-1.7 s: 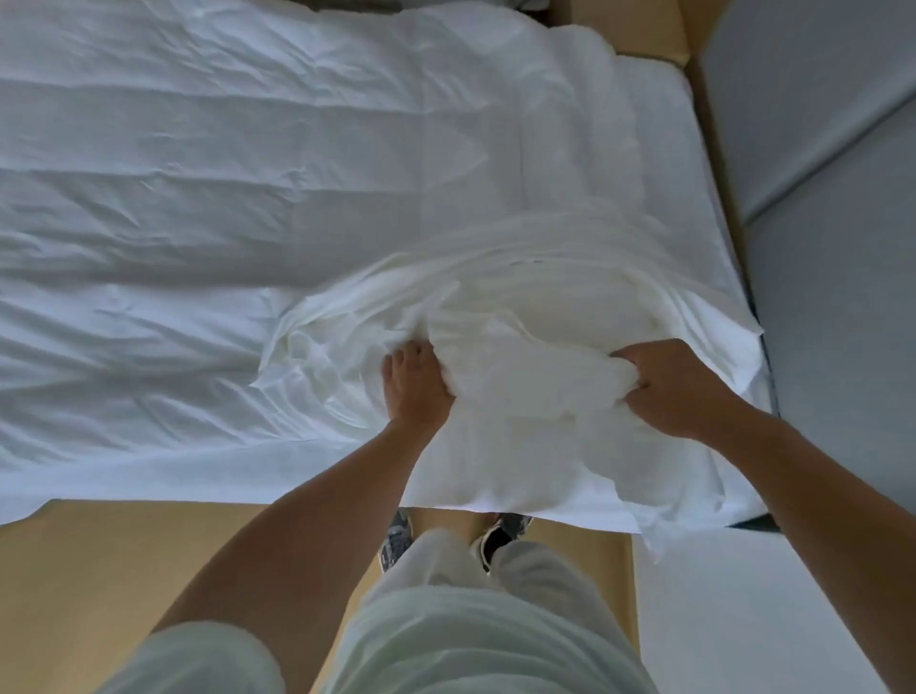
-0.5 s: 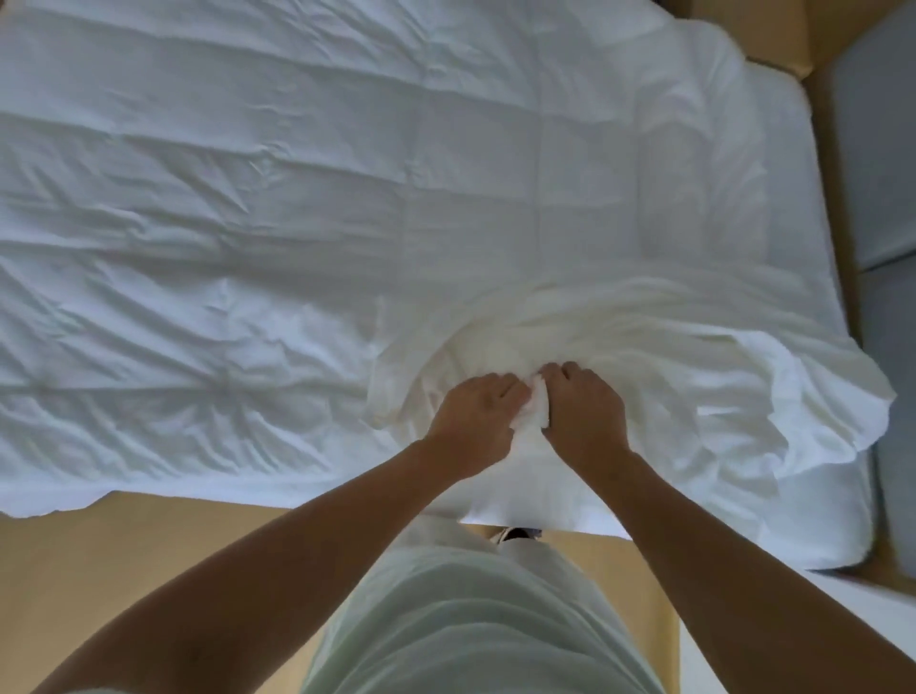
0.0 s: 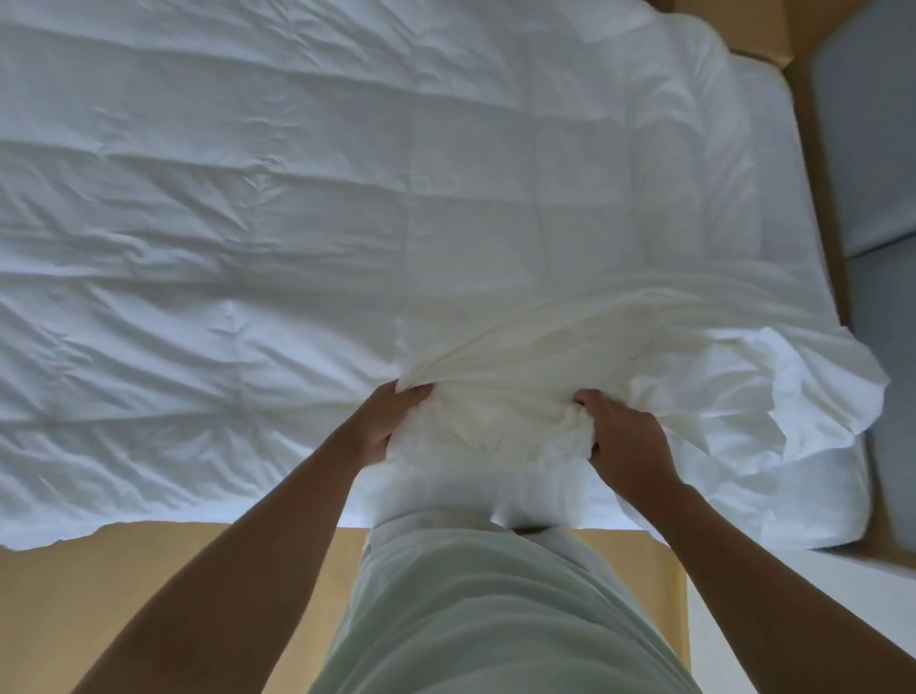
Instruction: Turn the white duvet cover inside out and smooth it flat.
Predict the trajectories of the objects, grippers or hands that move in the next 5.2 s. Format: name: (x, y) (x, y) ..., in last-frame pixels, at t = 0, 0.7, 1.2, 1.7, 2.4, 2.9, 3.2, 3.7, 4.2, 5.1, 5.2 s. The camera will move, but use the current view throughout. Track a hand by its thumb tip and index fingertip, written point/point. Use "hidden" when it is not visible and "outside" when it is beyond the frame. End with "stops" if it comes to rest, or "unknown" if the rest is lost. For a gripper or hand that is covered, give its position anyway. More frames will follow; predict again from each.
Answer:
white duvet cover: (630, 379) (598, 385) (564, 392) (515, 399) (513, 398) (543, 397) (584, 396) (660, 401) (718, 383) (697, 419) (707, 416)
left hand: (434, 392)/(440, 393) (369, 365)/(371, 387) (361, 429)/(366, 448) (244, 401)/(223, 428) (318, 407)/(306, 418) (401, 376)/(391, 341) (545, 389)/(536, 350) (675, 336)/(631, 304) (761, 327)/(708, 310) (697, 332)/(698, 332) (699, 328)/(702, 328)
right hand: (603, 443)/(584, 408) (556, 438)/(562, 401) (504, 416)/(501, 415) (527, 439)/(522, 411) (540, 427)/(538, 406) (511, 448)/(513, 423) (567, 417)/(580, 384) (777, 331)/(799, 314) (836, 317)/(851, 311) (737, 372)/(731, 379) (734, 382)/(726, 387)

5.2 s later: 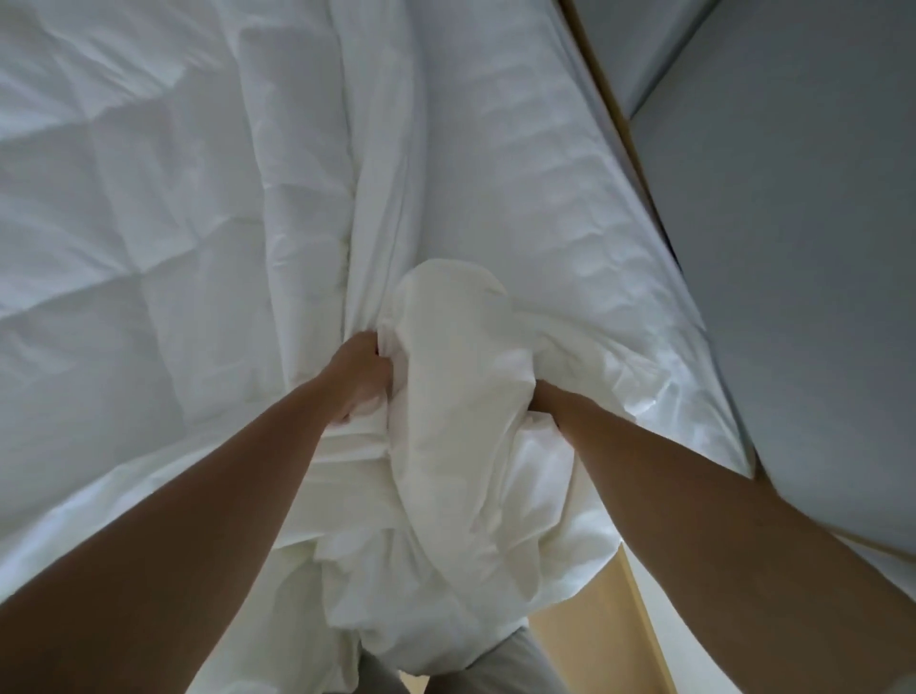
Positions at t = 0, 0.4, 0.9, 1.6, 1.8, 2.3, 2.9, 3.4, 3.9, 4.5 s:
white duvet cover: (444, 486) (494, 392) (459, 503) (422, 489) (427, 506) (463, 446) (509, 353) (471, 361) (458, 394) (417, 355)
white quilted duvet: (172, 229) (172, 229) (172, 229) (172, 229) (172, 229) (172, 229) (172, 229) (121, 202) (99, 181) (31, 178)
left hand: (378, 376)/(395, 365) (381, 376)/(377, 365) (412, 413)/(452, 379) (491, 427)/(467, 358) (530, 436)/(510, 373) (498, 347)/(488, 312) (497, 254)/(488, 258) (380, 307)/(336, 299) (398, 233)/(401, 274) (371, 166)/(432, 218)
right hand: (495, 397)/(495, 402) (810, 129)/(817, 152) (429, 305)/(468, 325) (534, 319)/(541, 320) (557, 215)/(559, 222) (666, 231)/(651, 202) outside (668, 60)/(665, 78) (549, 163)/(549, 182) outside

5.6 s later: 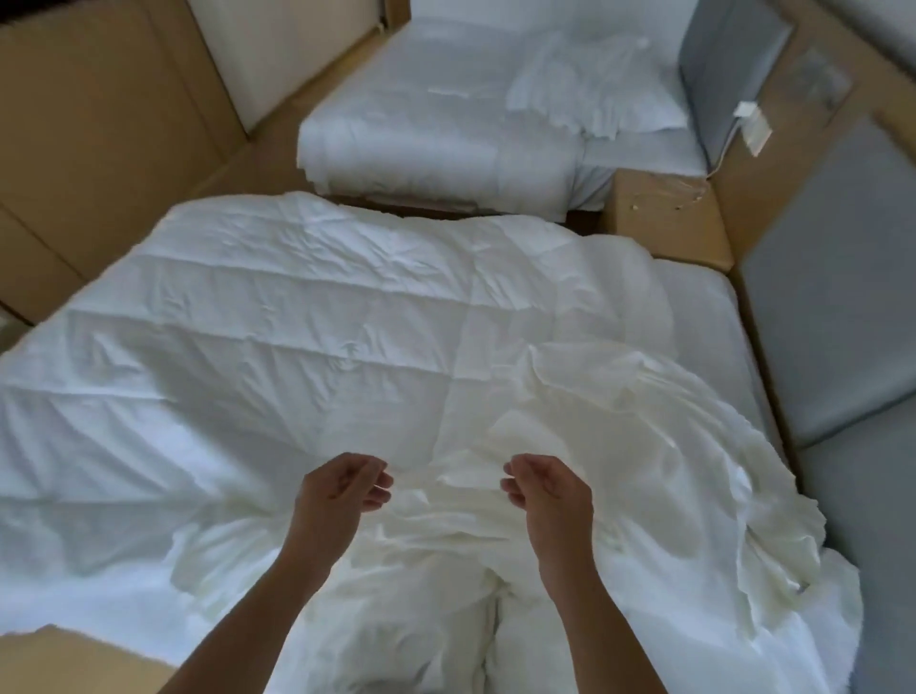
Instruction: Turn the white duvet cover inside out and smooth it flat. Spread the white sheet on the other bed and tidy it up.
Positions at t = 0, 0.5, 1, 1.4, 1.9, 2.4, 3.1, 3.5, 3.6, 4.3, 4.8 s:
left hand: (374, 468)/(387, 475) outside outside outside outside outside outside outside outside outside/(167, 1) outside
right hand: (515, 470)/(511, 469) (14, 542)/outside outside outside outside outside outside outside outside outside/(169, 0) (290, 2)/(288, 3)

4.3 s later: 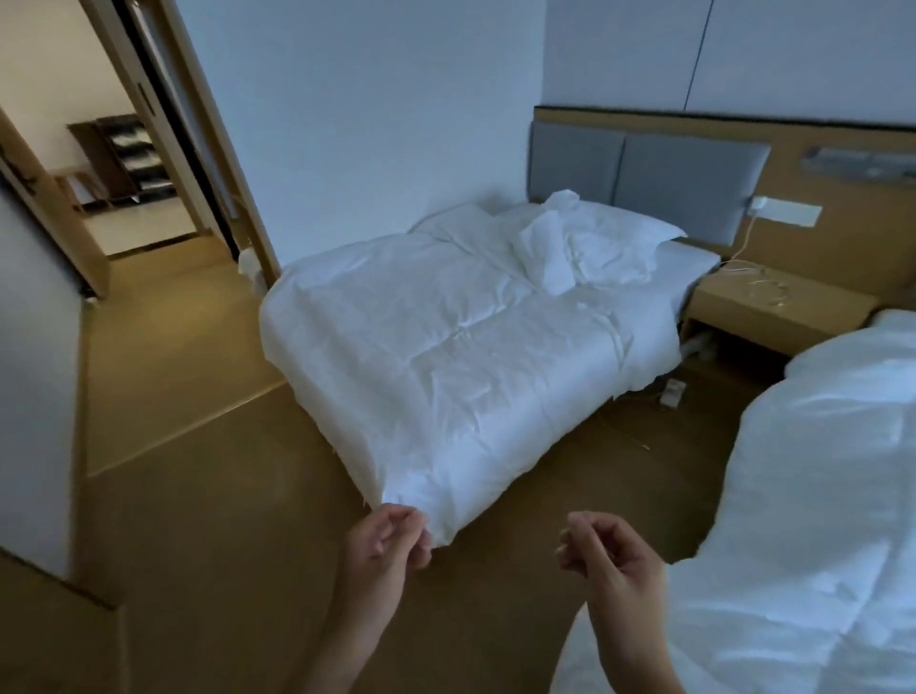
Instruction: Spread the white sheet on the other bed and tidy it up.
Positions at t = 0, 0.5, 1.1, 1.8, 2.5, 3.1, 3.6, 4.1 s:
left hand: (420, 518)/(428, 535) (542, 310)/(545, 313) (727, 256)/(726, 261) (838, 222)/(838, 225) outside outside outside outside
right hand: (571, 520)/(564, 527) (632, 331)/(624, 334) (827, 266)/(815, 266) (898, 233)/(890, 229) outside outside outside outside

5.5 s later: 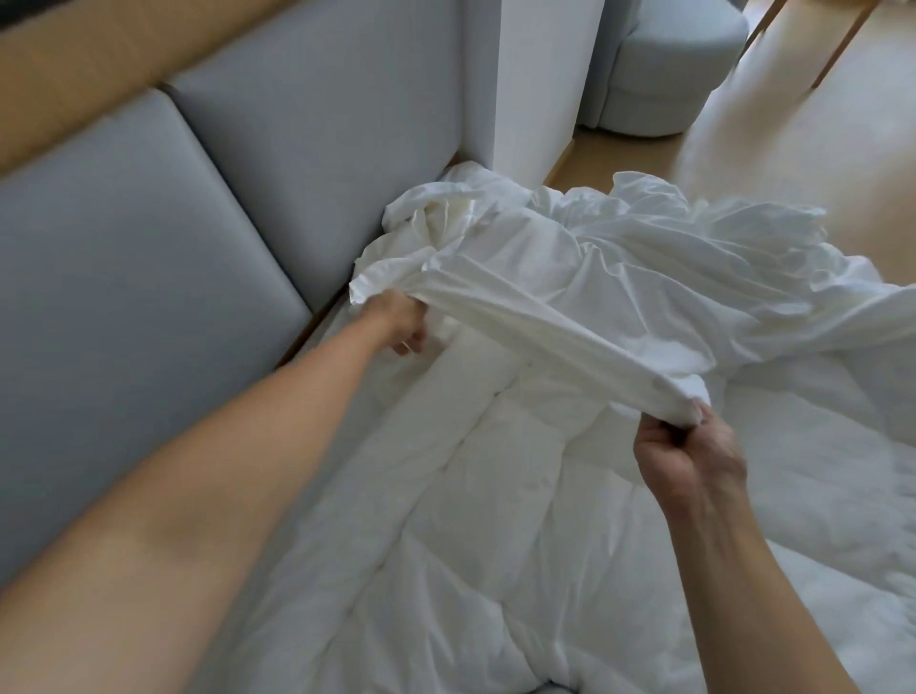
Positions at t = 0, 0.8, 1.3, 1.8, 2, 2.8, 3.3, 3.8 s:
white duvet cover: (587, 279) (507, 324) (510, 336) (510, 351) (502, 348) (451, 355) (448, 367) (495, 330)
white quilted duvet: (587, 544) (487, 534) (564, 535) (516, 533) (502, 527) (725, 584) stops
left hand: (424, 295)/(424, 315) (425, 401)/(387, 380) (507, 513)/(521, 485) (470, 382)/(468, 364) (428, 360)/(435, 333) (365, 457)/(368, 454) (395, 460)/(414, 459) (394, 492)/(398, 429)
right hand: (677, 390)/(684, 380) (428, 451)/(451, 439) (457, 293)/(463, 291) (477, 304)/(469, 306) (500, 302)/(479, 296) (452, 428)/(449, 426) (424, 501)/(426, 481) (403, 468)/(410, 485)

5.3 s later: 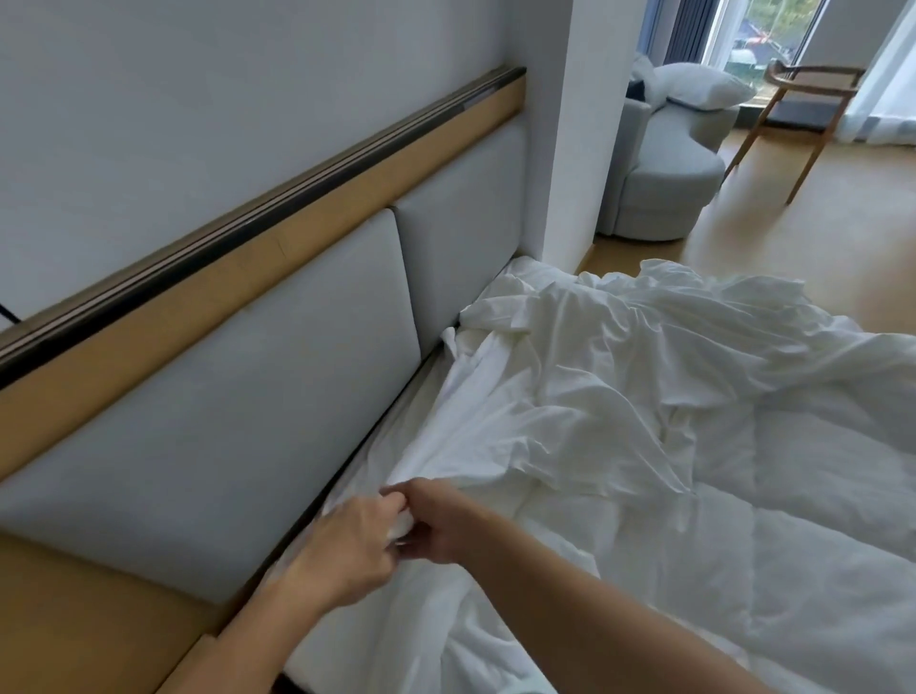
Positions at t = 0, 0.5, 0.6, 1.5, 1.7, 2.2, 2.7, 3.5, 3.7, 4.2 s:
white duvet cover: (601, 358) (595, 367) (597, 363) (654, 327) (643, 327) (577, 357) (543, 361) (528, 361) (520, 369) (488, 364)
left hand: (395, 543)/(398, 529) (436, 451)/(425, 469) (433, 444)/(427, 466) (552, 480)/(551, 505) (561, 498)/(556, 523) (445, 462)/(432, 466) (383, 414)/(386, 425) (426, 429)/(422, 439) (410, 449)/(407, 455) (417, 474)/(430, 476)
right hand: (377, 499)/(375, 512) (426, 513)/(422, 489) (442, 522)/(443, 495) (541, 450)/(545, 470) (514, 448)/(527, 450) (408, 519)/(426, 537) (408, 463)/(412, 484) (379, 474)/(378, 474) (394, 482)/(403, 491) (421, 437)/(432, 447)

